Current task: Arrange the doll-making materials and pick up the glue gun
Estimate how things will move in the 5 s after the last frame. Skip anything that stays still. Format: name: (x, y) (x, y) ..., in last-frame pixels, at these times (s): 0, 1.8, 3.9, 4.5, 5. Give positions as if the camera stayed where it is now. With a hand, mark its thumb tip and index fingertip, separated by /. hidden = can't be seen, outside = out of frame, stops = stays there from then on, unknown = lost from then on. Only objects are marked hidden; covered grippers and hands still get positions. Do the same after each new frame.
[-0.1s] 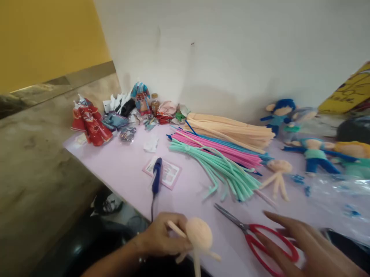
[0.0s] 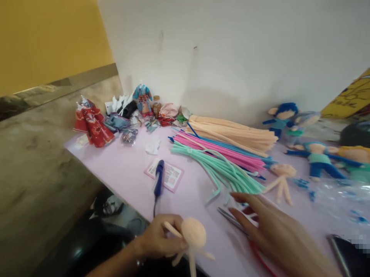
peach pipe-cleaner doll with a large round head: (193, 242) hidden hidden hidden (193, 177)
floral doll skirt with green trim: (185, 113) (221, 51) (184, 114) (185, 106) (203, 95)
green doll top with floral sleeves: (182, 120) (204, 95) (178, 116) (182, 120) (182, 120)
right hand: (229, 204)/(226, 195) (219, 52)/(227, 30) (177, 125)/(179, 123) (182, 102)/(184, 102) (204, 90)/(203, 92)

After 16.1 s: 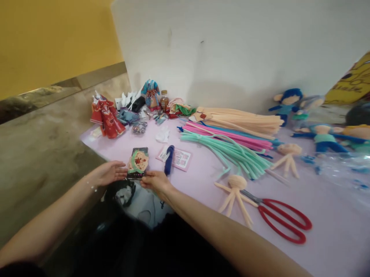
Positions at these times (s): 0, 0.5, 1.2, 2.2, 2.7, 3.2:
floral doll skirt with green trim: (139, 161) (142, 155) stops
black smartphone: (138, 163) (142, 155) stops
left hand: (123, 164)/(125, 165) (129, 152)/(129, 153) (124, 147)/(125, 145) (221, 223)/(236, 218) (167, 170)/(163, 166) (172, 167)/(170, 161)
right hand: (139, 170)/(137, 171) (137, 162)/(138, 163) (137, 168)/(137, 165) unknown

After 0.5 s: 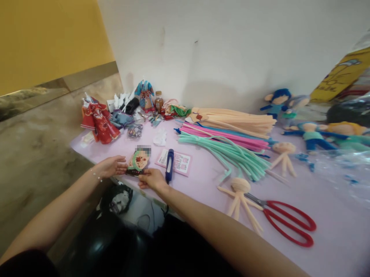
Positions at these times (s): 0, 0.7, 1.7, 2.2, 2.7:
left hand: (125, 158)/(126, 160) (120, 154)/(121, 152) (237, 241)/(257, 237) (168, 177)/(163, 173) (173, 172)/(170, 166)
right hand: (135, 169)/(135, 170) (136, 178)/(136, 173) unknown

